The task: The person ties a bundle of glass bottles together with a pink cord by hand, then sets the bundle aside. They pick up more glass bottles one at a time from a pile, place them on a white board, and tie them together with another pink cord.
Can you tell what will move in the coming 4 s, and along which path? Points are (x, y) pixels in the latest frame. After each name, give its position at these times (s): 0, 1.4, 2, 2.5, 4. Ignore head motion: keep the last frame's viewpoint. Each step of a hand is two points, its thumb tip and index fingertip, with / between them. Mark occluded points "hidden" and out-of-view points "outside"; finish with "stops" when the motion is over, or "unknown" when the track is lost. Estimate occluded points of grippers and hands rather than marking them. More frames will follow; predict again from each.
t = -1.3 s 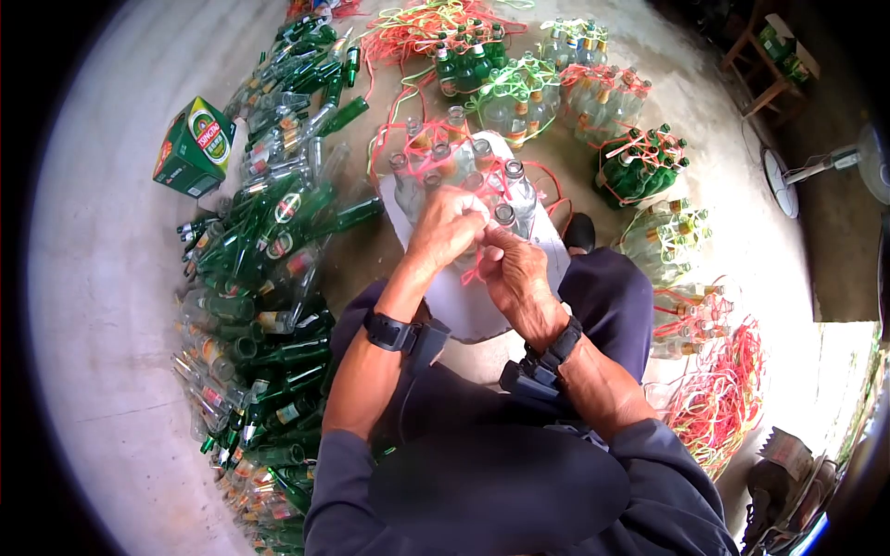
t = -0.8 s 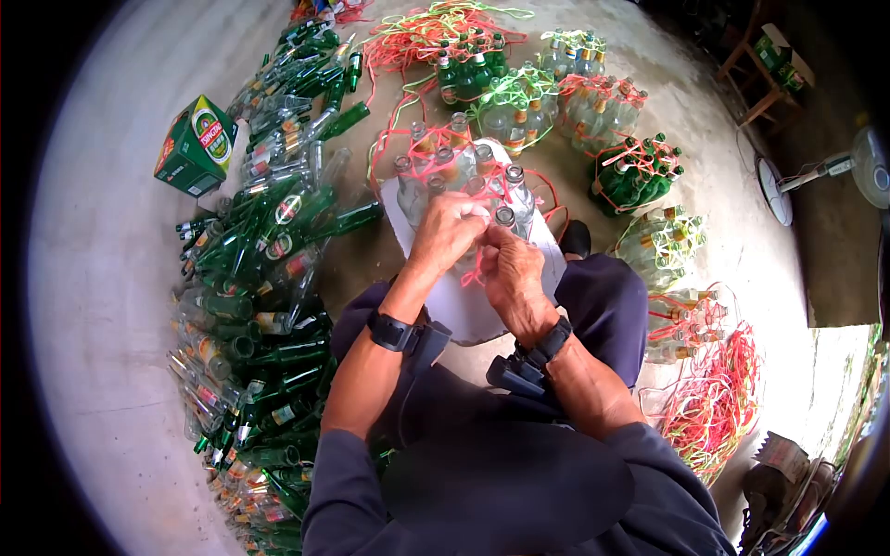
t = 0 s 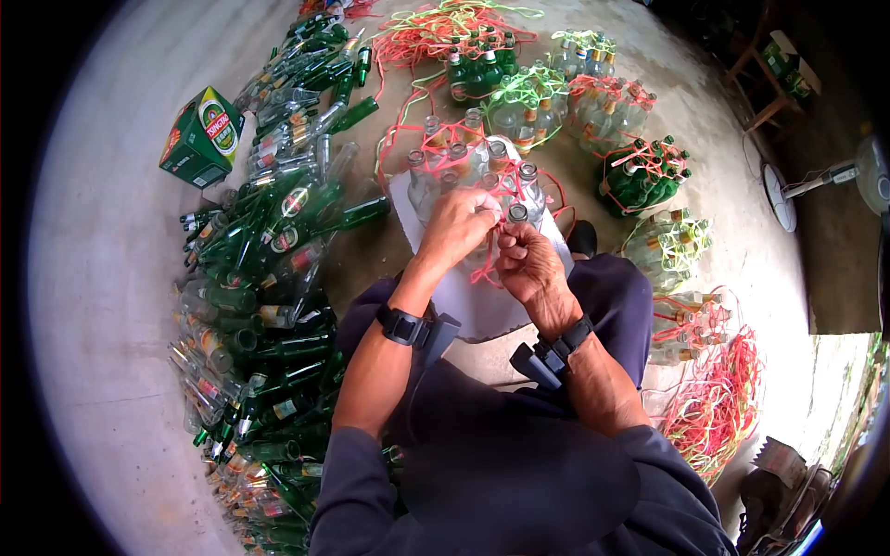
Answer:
left hand: (493, 211)/(494, 209) (495, 208)/(498, 202) (494, 206)/(502, 202) (490, 222)/(513, 196) (430, 182)/(444, 174)
right hand: (507, 220)/(509, 221) (502, 235)/(503, 237) (501, 269)/(496, 274) (508, 269)/(501, 273) (519, 260)/(518, 266)

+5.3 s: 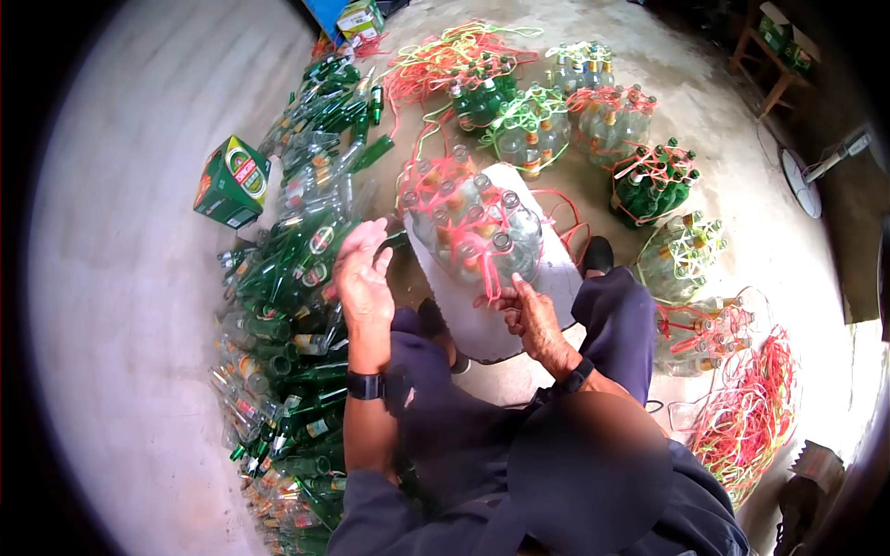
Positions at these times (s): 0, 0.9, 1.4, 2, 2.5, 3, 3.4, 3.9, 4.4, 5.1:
green glass bottle: (383, 247) (383, 247) (383, 247) (383, 247) (382, 246) (373, 263) (355, 332) (362, 338) stops
left hand: (362, 245)/(366, 220) (436, 285)/(433, 289) (433, 279)/(441, 298) (356, 265)/(353, 266) (355, 271)/(354, 269) (349, 281)/(348, 284) (338, 340)/(337, 343) (349, 344)/(345, 347) (353, 360)/(362, 358) (353, 351)/(360, 343)
right hand: (516, 273)/(497, 293) (553, 266)/(550, 274) (561, 220)/(567, 239) (571, 248)/(575, 265) (577, 258)/(580, 274) (575, 259)/(575, 272) (581, 253)/(579, 264) (587, 240)/(585, 249) (586, 245)/(583, 251) (574, 247)/(572, 249)

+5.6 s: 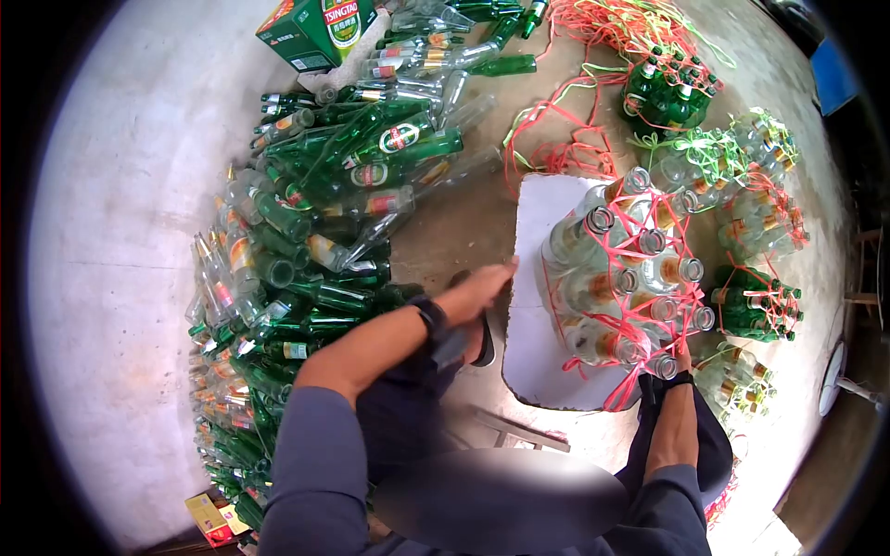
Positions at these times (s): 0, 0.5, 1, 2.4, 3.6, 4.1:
bundle of clear glass bottles tied with pink cord: (624, 274) (624, 274) (608, 270) (500, 231) (531, 221) (522, 225)
white board: (581, 292) (577, 293) (572, 296) (530, 266) (520, 264) (522, 264)
left hand: (516, 258)/(515, 273) (534, 265)/(532, 282) (532, 287)/(531, 279) (442, 261)/(449, 262) (455, 242)/(454, 243) (459, 253)/(458, 259)
right hand: (671, 327)/(666, 332) (670, 325)/(664, 328) (650, 316)/(643, 318) (592, 268)/(590, 294) (590, 293)/(583, 273) (589, 295)/(587, 272)

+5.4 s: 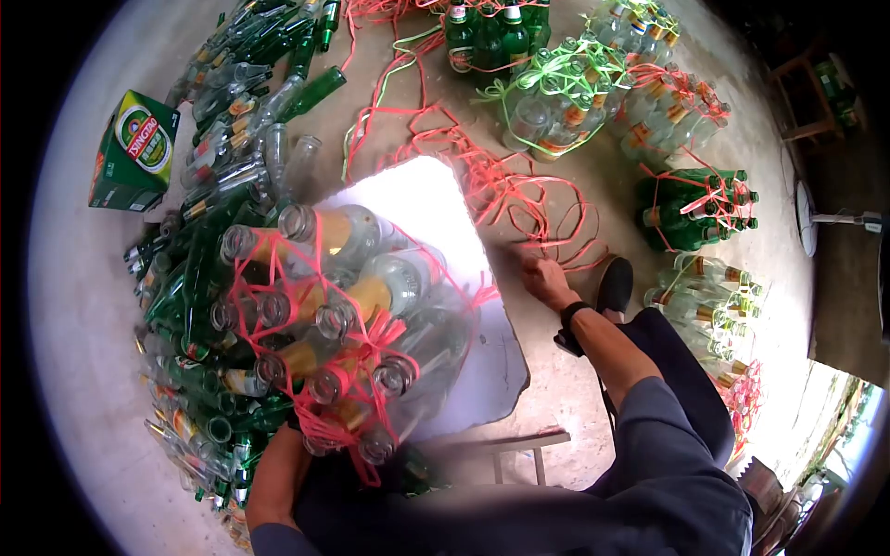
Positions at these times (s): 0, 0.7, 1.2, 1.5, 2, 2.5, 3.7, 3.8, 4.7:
bundle of clear glass bottles tied with pink cord: (348, 327) (348, 327) (348, 327) (348, 327) (348, 327) (348, 327) (353, 334) (353, 332) (370, 316)
loose tangle of pink cord: (512, 197) (495, 191) (519, 285) (543, 340) (524, 413) (491, 430) (483, 432) stops
left hand: (336, 335)/(342, 338) (342, 343)/(348, 345) (348, 333)/(355, 334) (349, 334)/(356, 334) (339, 343)/(347, 343) (334, 353)/(344, 346) (216, 420)/(216, 400) (207, 420)/(210, 400) (196, 434)/(202, 422)
right hand: (522, 265)/(520, 261) (490, 196)/(481, 166) (504, 317)/(506, 316) (542, 387)/(549, 391) (477, 457)/(477, 448) (462, 467)/(457, 466) (327, 393)/(233, 340) (325, 388)/(233, 335) (339, 360)/(258, 332)

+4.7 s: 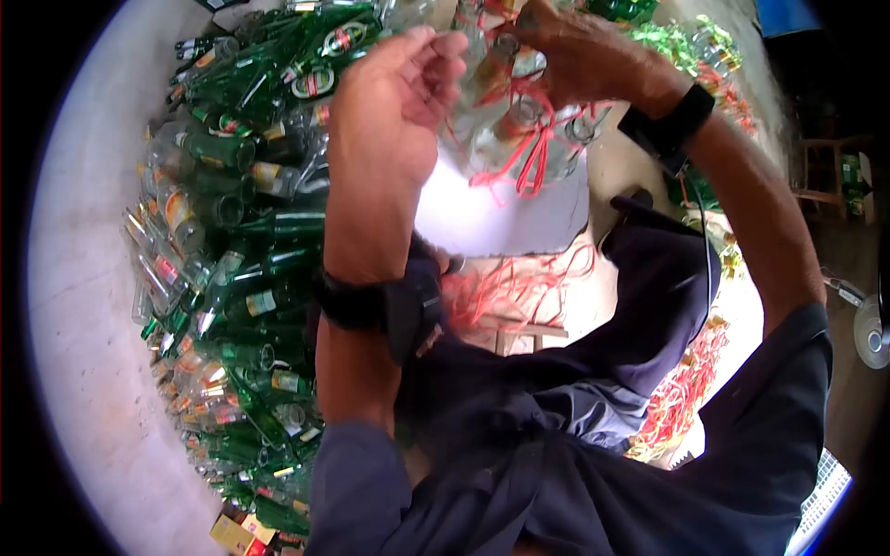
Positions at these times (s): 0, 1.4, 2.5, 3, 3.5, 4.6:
bundle of clear glass bottles tied with pink cord: (521, 97) (559, 108) (675, 154) (676, 154) (646, 144) (631, 130)
left hand: (418, 33)/(428, 32) (474, 25)/(476, 26) (557, 49)/(558, 54) (597, 63)/(598, 73) (594, 72)/(596, 82) (605, 84)/(608, 93)
right hand: (538, 85)/(494, 30) (603, 111)/(598, 66) (717, 157)/(717, 124) (706, 154)/(709, 123) (665, 139)/(662, 111) (668, 122)/(649, 108)

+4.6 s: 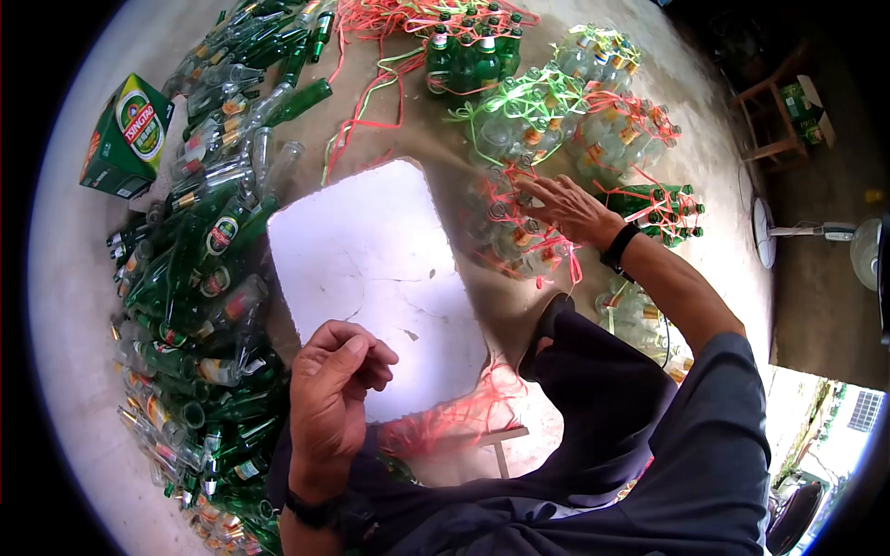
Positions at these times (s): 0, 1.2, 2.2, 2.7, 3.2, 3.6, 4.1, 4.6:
bundle of clear glass bottles tied with pink cord: (519, 225) (514, 225) (520, 225) (524, 229) (527, 232) (533, 222) (543, 220) (540, 227)
left hand: (355, 335)/(366, 339) (365, 352)/(374, 357) (339, 332)/(351, 339) (351, 335)/(359, 342) (342, 342)/(354, 347) (348, 334)/(357, 340) (365, 332)/(371, 339) (362, 331)/(371, 336)
right hand: (548, 212)/(519, 206) (513, 211)/(540, 176) (526, 224)/(537, 184) (530, 219)/(530, 182) (535, 221)/(534, 187) (547, 212)/(545, 180) (550, 208)/(545, 182) (546, 214)/(549, 188)

